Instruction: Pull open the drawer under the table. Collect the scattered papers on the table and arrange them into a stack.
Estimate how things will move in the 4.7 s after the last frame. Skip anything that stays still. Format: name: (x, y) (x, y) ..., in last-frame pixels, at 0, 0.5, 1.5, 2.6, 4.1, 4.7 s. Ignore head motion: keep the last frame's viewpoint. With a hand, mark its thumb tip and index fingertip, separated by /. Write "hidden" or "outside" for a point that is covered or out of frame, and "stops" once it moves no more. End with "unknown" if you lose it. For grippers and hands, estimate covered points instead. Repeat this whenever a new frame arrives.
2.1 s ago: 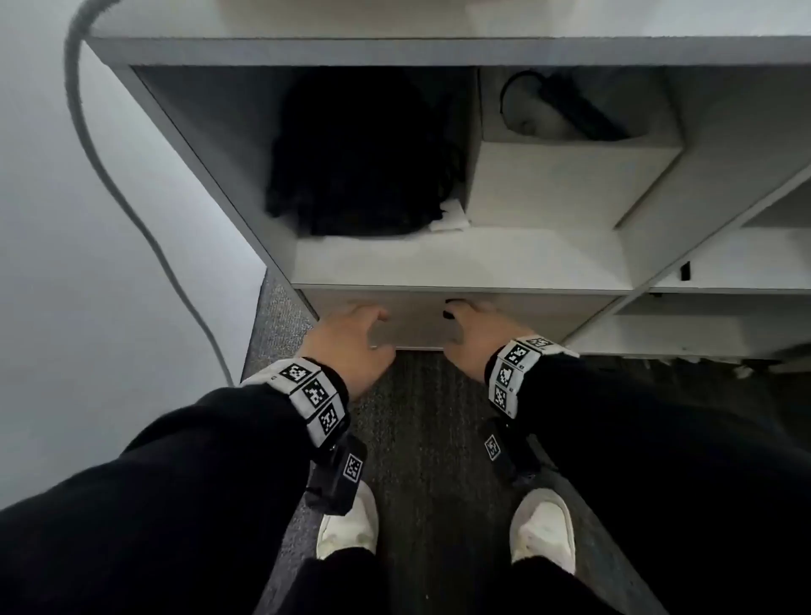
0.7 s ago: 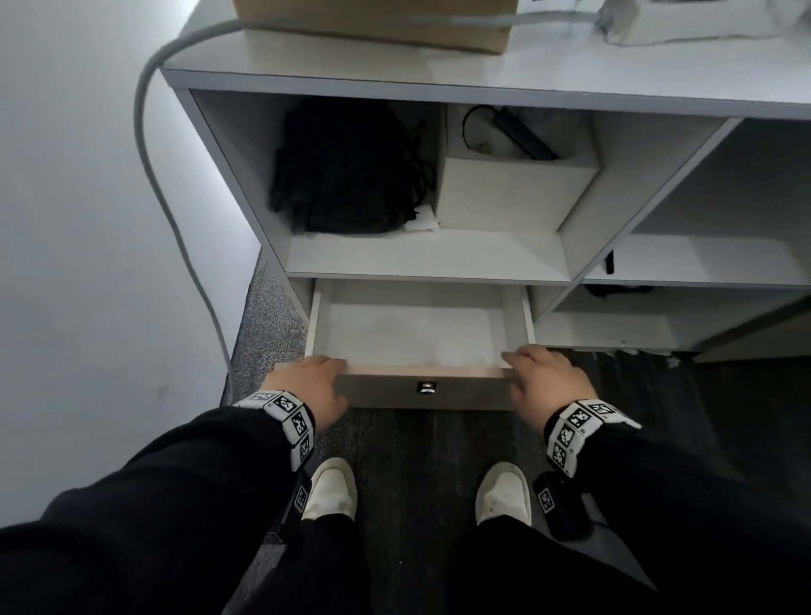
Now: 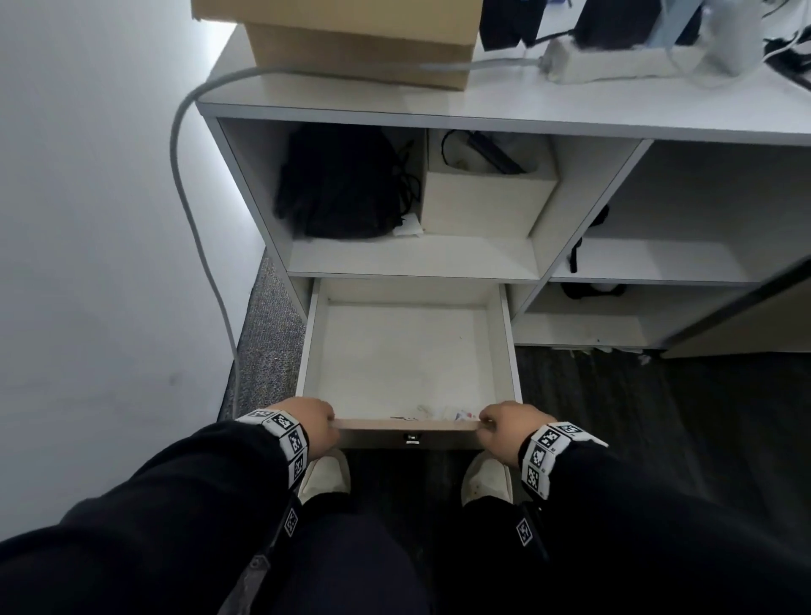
white drawer with wooden front: (408, 364) (440, 407) hidden hidden hidden hidden
left hand: (338, 428)/(333, 416) (447, 402)/(445, 380) unknown
right hand: (480, 425)/(483, 425) (578, 423)/(568, 415) unknown

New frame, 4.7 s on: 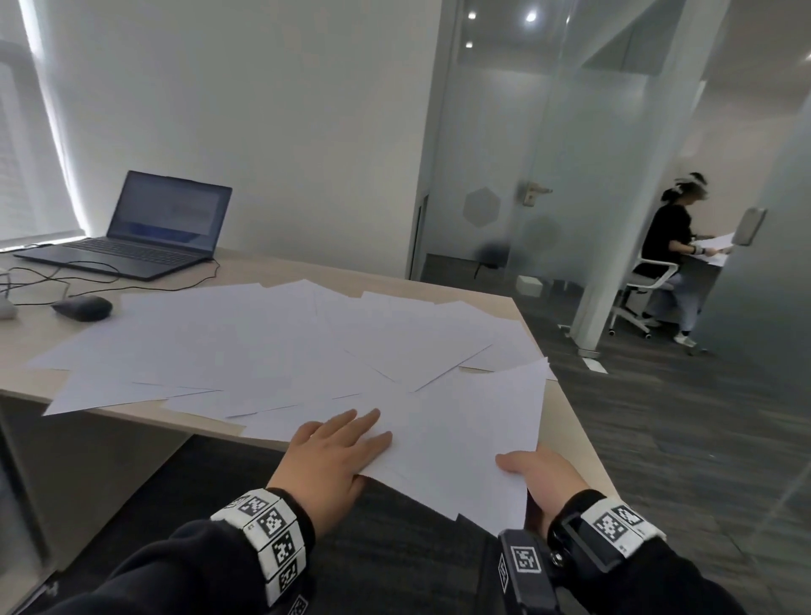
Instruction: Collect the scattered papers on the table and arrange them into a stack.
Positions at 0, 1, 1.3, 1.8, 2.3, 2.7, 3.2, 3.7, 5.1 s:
stack of white paper: (463, 441) (529, 454) (518, 467) (514, 463) (543, 415) (482, 396) (447, 311) (448, 324) (306, 356)
left hand: (356, 474)/(389, 440) (420, 476)/(431, 450) (432, 500)/(441, 433) (424, 505)/(446, 428) (381, 468)/(369, 425) (377, 409)/(359, 389) (358, 348)/(368, 310) (380, 370)/(391, 354) (277, 376)/(281, 374)
right hand: (494, 466)/(488, 471) (564, 481)/(558, 468) (544, 500)/(545, 470) (552, 485)/(549, 474) (573, 450)/(568, 442) (521, 432)/(511, 423) (478, 364)/(470, 352) (464, 370)/(461, 367) (408, 381)/(425, 354)

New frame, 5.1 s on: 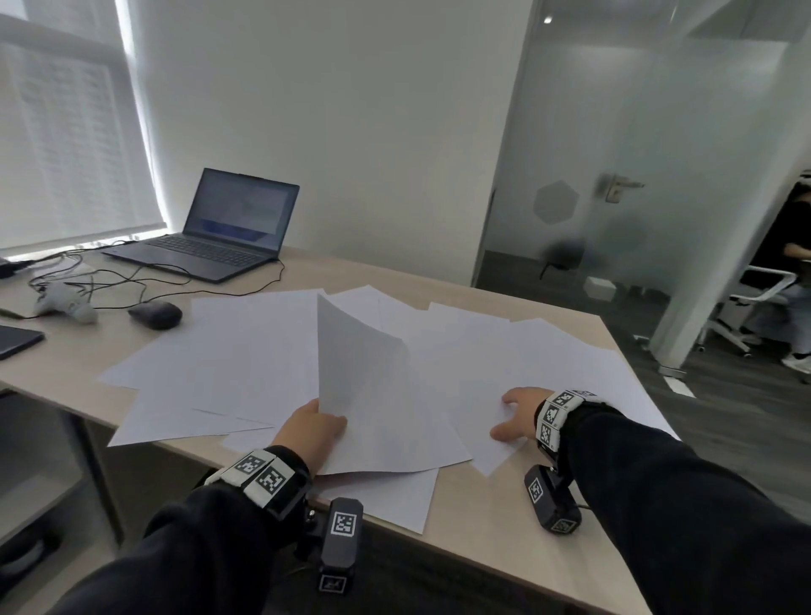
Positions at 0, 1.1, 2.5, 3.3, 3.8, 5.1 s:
stack of white paper: (378, 399) (377, 397) (373, 390) (373, 390) (351, 391) (347, 403)
loose bunch of white sheets: (469, 368) (476, 371) (476, 360) (484, 366) (498, 377) (516, 280)
left hand: (345, 423)/(347, 411) (339, 425)/(344, 411) (337, 420)/(338, 401) (334, 421)/(337, 403) (306, 420)/(304, 406) (289, 430)/(290, 421)
right hand: (489, 429)/(508, 393) (480, 430)/(504, 396) (532, 399)/(509, 400) (523, 399)/(521, 405) (555, 426)/(538, 411) (615, 301)/(588, 270)

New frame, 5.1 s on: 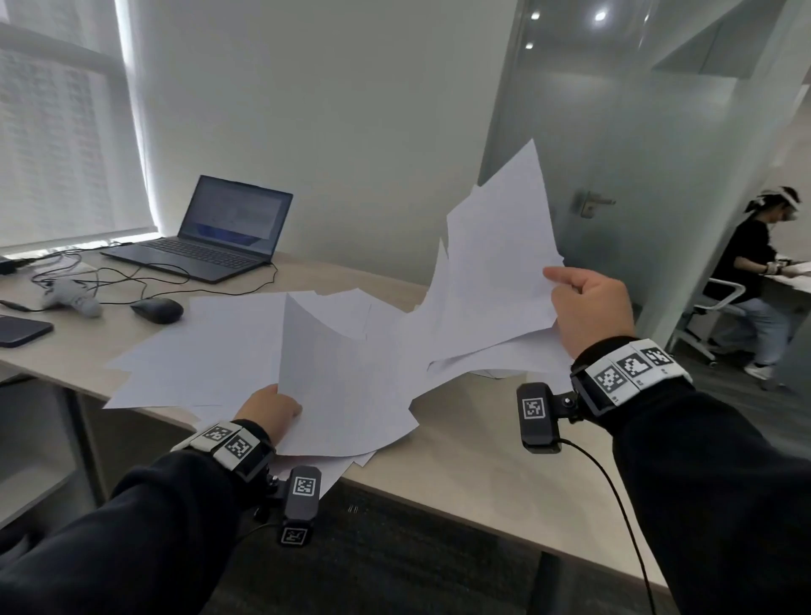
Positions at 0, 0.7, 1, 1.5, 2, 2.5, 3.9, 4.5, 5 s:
stack of white paper: (340, 387) (357, 423) (399, 404) (426, 404) (440, 400) (449, 394) (442, 423) (455, 393) (469, 396)
loose bunch of white sheets: (488, 279) (445, 320) (431, 404) (465, 404) hidden hidden hidden hidden hidden
left hand: (288, 409)/(288, 403) (306, 400)/(298, 408) (329, 409)/(318, 412) (332, 414)/(332, 410) (350, 406)/(356, 398) (353, 398)/(357, 397) (375, 396)/(373, 403) (394, 388)/(391, 403) (421, 430)/(422, 405)
right hand: (566, 295)/(546, 270) (533, 348)/(519, 324) (500, 417)/(485, 398) (551, 434)/(539, 397) (552, 448)/(548, 453) (556, 432)/(550, 428) (523, 428)/(524, 433) (529, 422)/(526, 419) (528, 414)/(521, 411)

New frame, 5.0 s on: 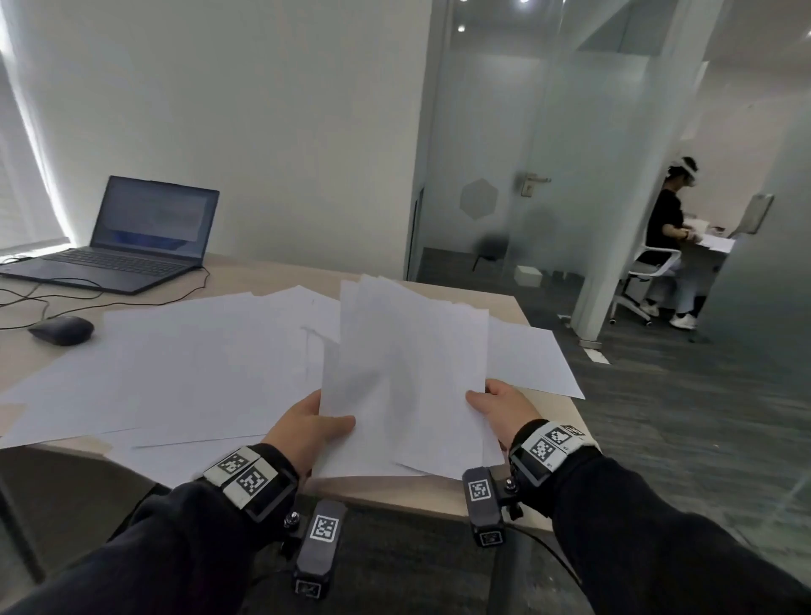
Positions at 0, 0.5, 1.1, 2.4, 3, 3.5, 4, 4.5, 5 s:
stack of white paper: (405, 383) (425, 435) (478, 363) (694, 371) (682, 383) (584, 395) (572, 395) (518, 390) (499, 397)
white paper sheet: (532, 359) (532, 359) (532, 359) (532, 359) (537, 350) (563, 378) hidden hidden hidden
white paper sheet: hidden hidden hidden (414, 346) (414, 346) (414, 346) (414, 346) (422, 362) (431, 387)
left hand: (354, 425)/(357, 398) (359, 447)/(341, 412) (379, 458)/(387, 397) (474, 383)/(484, 382) (524, 376)/(511, 372) (529, 388)/(529, 395) (479, 372)/(486, 366) (432, 385)/(436, 373) (469, 449)/(466, 412)
right hand: (466, 394)/(458, 392) (485, 444)/(481, 435) (535, 442)/(523, 416) (709, 426)/(700, 418) (690, 423)/(683, 412) (632, 410)/(624, 419) (617, 423)/(608, 419) (560, 409)/(552, 404) (514, 421)/(505, 417)

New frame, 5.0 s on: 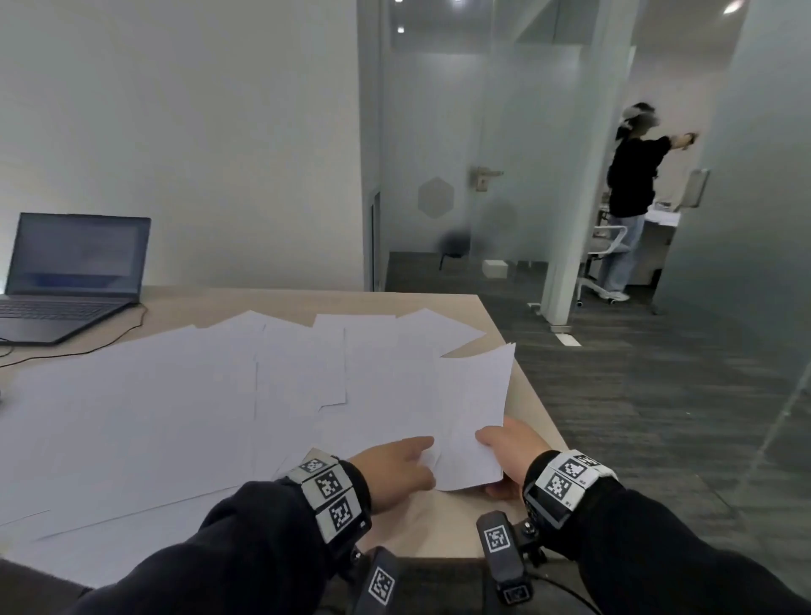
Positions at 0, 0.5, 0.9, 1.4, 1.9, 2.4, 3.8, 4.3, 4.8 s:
stack of white paper: (463, 412) (420, 416) (430, 425) (436, 420) (433, 421) (428, 426) (419, 427) (406, 442) (411, 443)
white paper sheet: (133, 539) (133, 539) (133, 539) (133, 539) (125, 499) (151, 512) (369, 451) (389, 451) hidden
left hand: (433, 478)/(429, 433) (438, 507)/(456, 453) (302, 489)/(293, 450) outside/(196, 490) (156, 508)/(174, 506) (158, 598)/(170, 501) (430, 461)/(442, 453) (411, 507)/(405, 462) (248, 559)/(227, 476)
right hand: (481, 436)/(472, 433) (458, 451)/(455, 450) (477, 438)/(473, 448) (475, 436)/(473, 441) (477, 441)/(470, 443) (473, 442)/(468, 439) (473, 410)/(453, 457) (462, 458)/(456, 455) (468, 457)/(470, 463)

